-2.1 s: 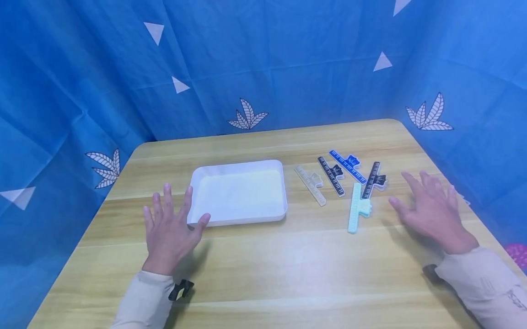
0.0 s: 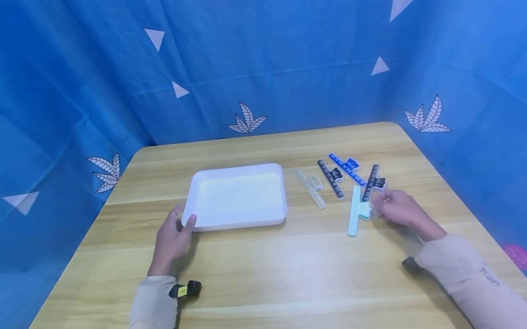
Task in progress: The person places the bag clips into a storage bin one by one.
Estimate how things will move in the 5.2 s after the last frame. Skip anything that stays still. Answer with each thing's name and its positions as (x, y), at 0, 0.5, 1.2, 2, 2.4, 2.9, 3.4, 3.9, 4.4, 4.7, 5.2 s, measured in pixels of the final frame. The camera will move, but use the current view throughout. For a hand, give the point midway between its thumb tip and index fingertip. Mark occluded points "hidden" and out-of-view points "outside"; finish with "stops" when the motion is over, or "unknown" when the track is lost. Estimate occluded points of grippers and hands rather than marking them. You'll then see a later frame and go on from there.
light blue bag clip: (357, 210) (357, 210) (356, 211) (357, 211) (357, 211) (356, 210) (357, 208) (356, 205) (355, 200) (354, 198) (353, 195)
right hand: (371, 203) (367, 208) (367, 212) (364, 213) (364, 211) (366, 210) (367, 207) (366, 205) (365, 200) (363, 199) (361, 193)

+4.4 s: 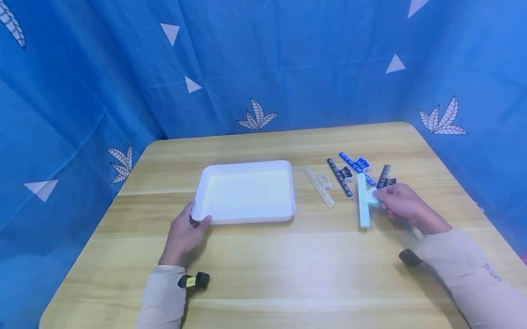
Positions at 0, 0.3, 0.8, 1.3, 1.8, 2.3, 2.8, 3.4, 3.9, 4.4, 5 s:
light blue bag clip: (365, 199) (363, 198) (362, 195) (362, 194) (361, 190) (358, 188) (356, 187) (356, 184) (352, 183) (349, 179) (343, 179)
right hand: (375, 200) (373, 199) (371, 193) (370, 193) (369, 189) (366, 189) (365, 187) (363, 183) (359, 183) (357, 180) (351, 179)

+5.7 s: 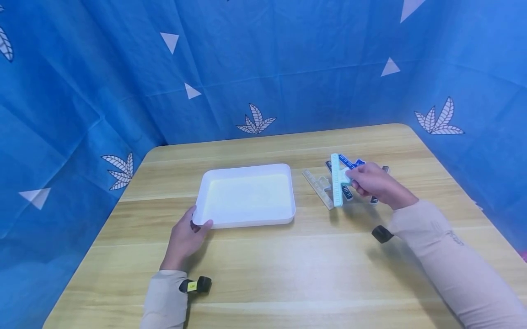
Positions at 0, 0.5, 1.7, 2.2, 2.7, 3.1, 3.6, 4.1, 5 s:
light blue bag clip: (338, 179) (333, 179) (323, 177) (319, 178) (314, 179) (310, 179) (303, 181) (298, 181) (292, 183)
right hand: (344, 178) (342, 179) (331, 177) (324, 175) (319, 177) (315, 178) (309, 178) (303, 179) (298, 181)

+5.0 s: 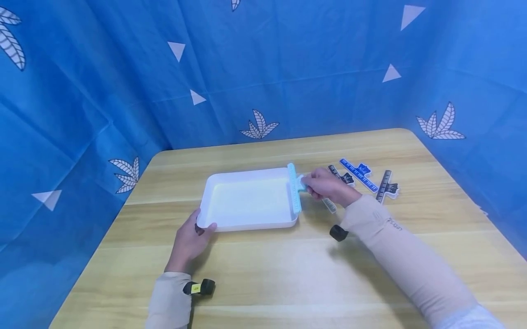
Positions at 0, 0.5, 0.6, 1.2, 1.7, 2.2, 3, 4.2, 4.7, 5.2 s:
light blue bag clip: (295, 186) (293, 190) (293, 190) (291, 193) (289, 194) (287, 194) (284, 196) (284, 200) (280, 200) (280, 201)
right hand: (301, 185) (299, 187) (298, 188) (297, 189) (293, 190) (291, 190) (287, 192) (287, 193) (286, 194) (278, 197)

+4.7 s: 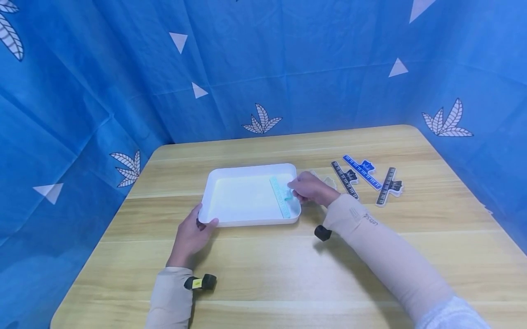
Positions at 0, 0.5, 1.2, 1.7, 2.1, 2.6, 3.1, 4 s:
right hand: (288, 190) (280, 193) (285, 196) (295, 190) (304, 184) (311, 180) (314, 176) (323, 178)

